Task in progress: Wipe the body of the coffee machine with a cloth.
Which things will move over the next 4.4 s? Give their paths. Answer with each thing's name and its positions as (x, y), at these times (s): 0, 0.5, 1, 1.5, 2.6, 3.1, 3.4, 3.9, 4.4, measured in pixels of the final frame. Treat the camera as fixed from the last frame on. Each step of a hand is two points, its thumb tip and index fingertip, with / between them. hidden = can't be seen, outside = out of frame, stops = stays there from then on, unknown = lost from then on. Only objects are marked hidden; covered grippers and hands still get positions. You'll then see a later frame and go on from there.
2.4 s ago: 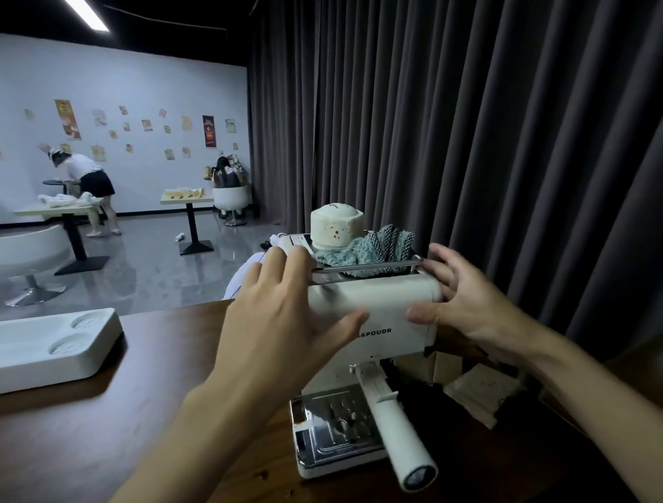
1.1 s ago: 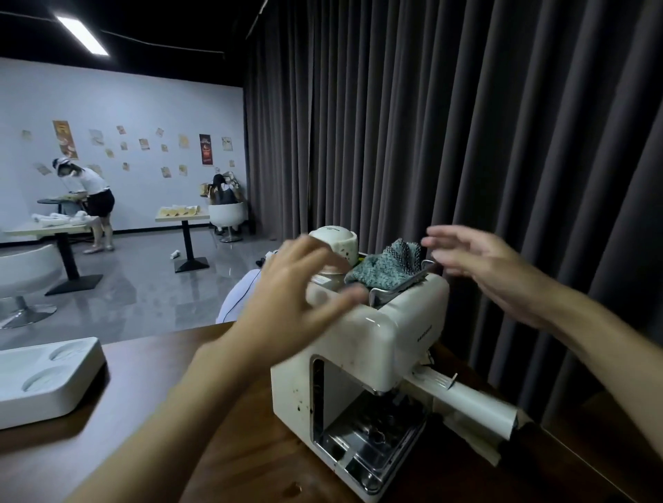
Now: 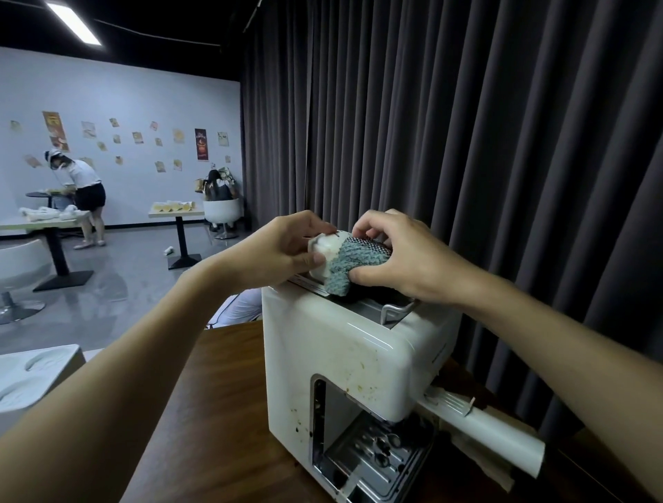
green knitted cleaning cloth: (354, 262) (347, 260) (359, 244) (374, 257) (407, 249) (406, 252) (412, 249) (392, 261) (376, 260)
left hand: (321, 259)/(331, 238) (321, 256)/(331, 237) (323, 259)/(333, 237) (327, 262)/(336, 237) (378, 211)/(371, 207) (391, 215)/(371, 205) (368, 209)/(377, 204) (364, 231)/(379, 191) (346, 211)/(361, 189)
right hand: (347, 274)/(349, 242) (342, 268)/(347, 242) (357, 251)/(376, 222) (368, 259)/(370, 244) (430, 217)/(426, 225) (427, 211)/(414, 216) (426, 206)/(426, 203) (386, 239)/(395, 226) (384, 236)/(386, 237)

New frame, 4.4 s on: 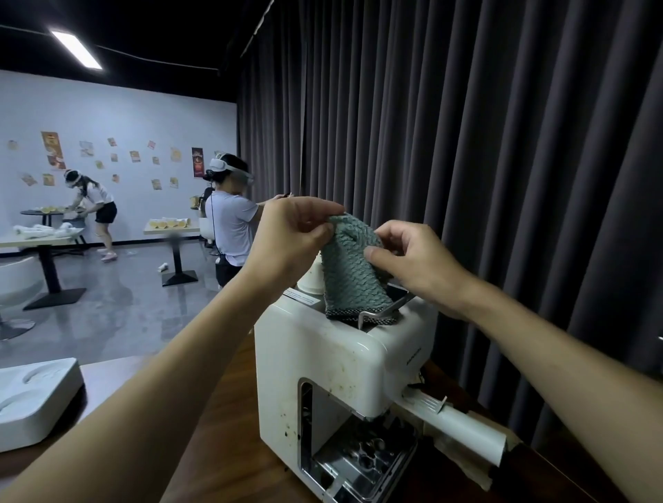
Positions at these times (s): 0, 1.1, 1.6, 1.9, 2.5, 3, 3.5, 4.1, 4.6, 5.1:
green knitted cleaning cloth: (355, 272) (341, 269) (351, 269) (355, 264) (347, 272) (353, 273) (353, 270) (355, 275) (335, 263) (335, 293)
left hand: (329, 229)/(341, 210) (324, 292)/(310, 253) (320, 283)/(305, 258) (313, 280)/(312, 259) (328, 285)/(304, 258) (329, 282)/(311, 259) (320, 286)/(308, 261) (314, 278)/(305, 264) (310, 281)/(301, 267) (306, 274)/(302, 266)
right hand: (362, 251)/(364, 251) (329, 272)/(327, 254) (337, 263)/(331, 245) (348, 261)/(336, 240) (338, 269)/(329, 254) (348, 260)/(336, 249) (353, 256)/(339, 247) (353, 258)/(340, 248) (344, 256)/(322, 255) (350, 291)/(313, 292)

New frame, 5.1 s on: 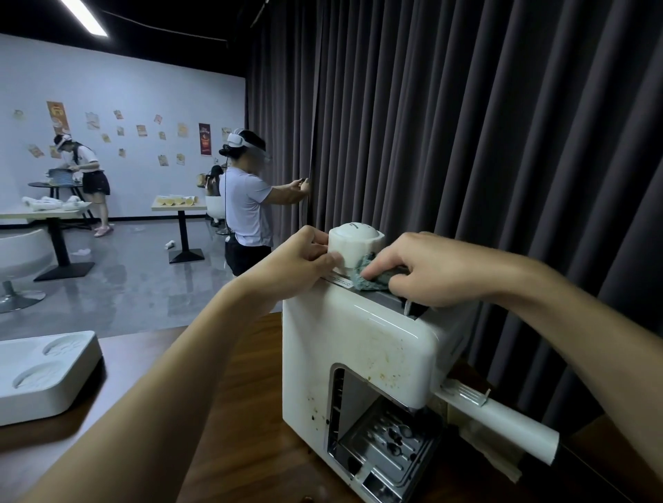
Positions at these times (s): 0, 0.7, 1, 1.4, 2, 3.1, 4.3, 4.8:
white espresso coffee machine: (369, 354) (369, 354) (369, 354) (369, 354) (352, 350) (360, 345) (352, 349) (352, 349)
green knitted cleaning cloth: (375, 276) (386, 270) (390, 277) (396, 276) (387, 261) (374, 249) (418, 299) (438, 314)
left hand: (340, 255)/(335, 247) (341, 255)/(333, 249) (341, 256)/(328, 249) (349, 261)/(327, 253) (342, 262)/(306, 255) (342, 259)/(302, 233) (333, 277)/(321, 217) (331, 274)/(319, 219)
right hand: (392, 274)/(350, 274) (390, 282)/(363, 262) (391, 280)/(368, 268) (394, 271)/(375, 263) (396, 262)/(377, 248) (381, 249)/(363, 235) (414, 312)/(428, 277) (427, 320)/(440, 305)

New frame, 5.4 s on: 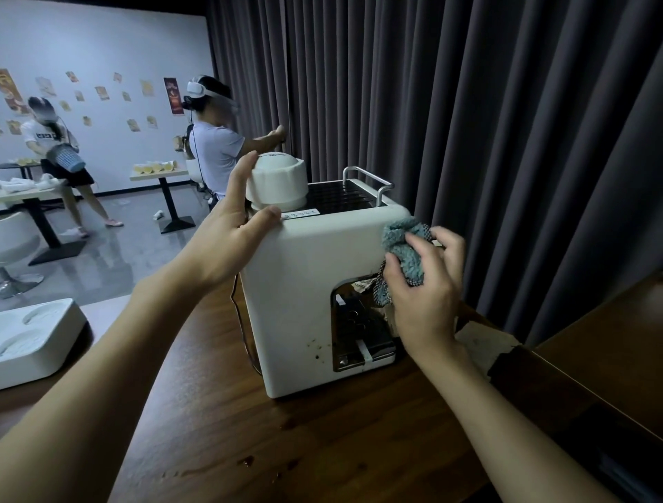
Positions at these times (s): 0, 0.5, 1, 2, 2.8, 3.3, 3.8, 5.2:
green knitted cleaning cloth: (403, 255) (380, 272) (397, 246) (364, 243) (351, 245) (332, 252) (304, 283) (288, 307)
left hand: (278, 206)/(264, 148) (279, 205)/(263, 146) (277, 206)/(262, 147) (272, 207)/(257, 149) (273, 205)/(256, 150) (272, 207)/(257, 151) (267, 203)/(257, 150) (265, 220)/(251, 168)
right hand: (395, 254)/(411, 236) (375, 266)/(391, 238) (389, 238)/(401, 217) (352, 271)/(364, 214) (350, 253)/(356, 222) (318, 251)/(336, 227) (307, 287)/(304, 243) (284, 293)/(296, 271)

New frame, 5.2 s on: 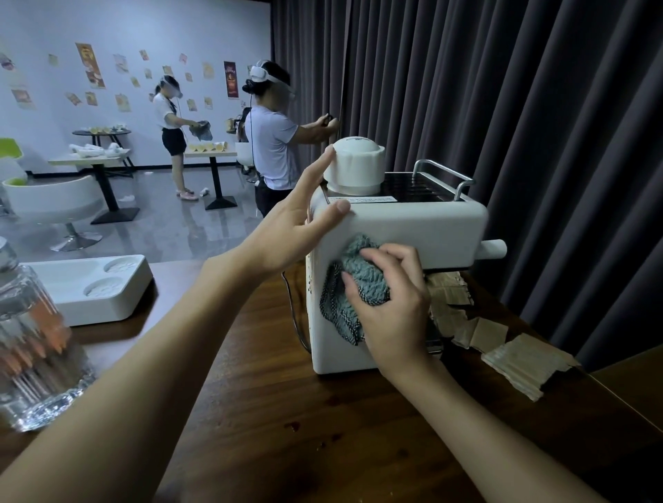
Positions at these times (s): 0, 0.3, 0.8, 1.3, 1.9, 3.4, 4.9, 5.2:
green knitted cleaning cloth: (354, 287) (354, 291) (343, 321) (357, 338) (368, 342) (348, 358) (363, 214) (389, 217)
left hand: (349, 200)/(339, 149) (348, 233)/(342, 191) (339, 245)/(329, 188) (339, 259)/(323, 192) (333, 284)/(312, 206) (332, 285)/(313, 206) (324, 234)/(323, 200) (327, 220)/(321, 175)
right hand: (351, 273)/(366, 254) (351, 277)/(367, 257) (341, 320)/(347, 291) (354, 345)/(355, 312) (363, 350)/(365, 318) (354, 381)/(343, 347) (359, 220)/(363, 177) (378, 205)/(386, 193)

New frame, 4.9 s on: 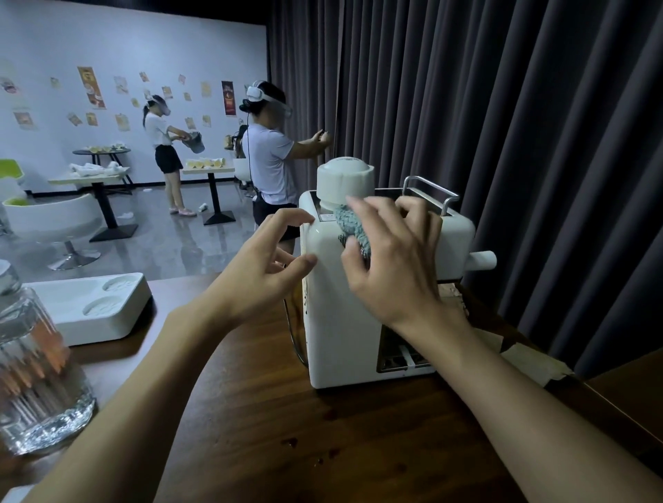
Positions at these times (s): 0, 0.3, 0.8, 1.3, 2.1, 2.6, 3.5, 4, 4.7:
white espresso coffee machine: (375, 281) (375, 281) (373, 278) (351, 277) (335, 285) (340, 289) (350, 289) stops
green knitted cleaning cloth: (354, 232) (379, 235) (387, 236) (402, 227) (402, 228) (399, 206) (410, 200) (363, 226) (346, 231)
left hand: (317, 252)/(315, 220) (319, 239)/(314, 196) (317, 243)/(335, 190) (332, 244)/(326, 200) (340, 240)/(300, 206) (329, 240)/(301, 207) (312, 222)/(318, 216) (345, 232)/(342, 194) (302, 195)/(314, 199)
right hand: (350, 238)/(353, 197) (368, 224)/(376, 212) (370, 237)/(389, 213) (381, 230)/(392, 207) (388, 220)/(393, 205) (391, 201)/(389, 193) (400, 195)/(409, 174) (349, 215)/(369, 198) (345, 246)/(345, 205)

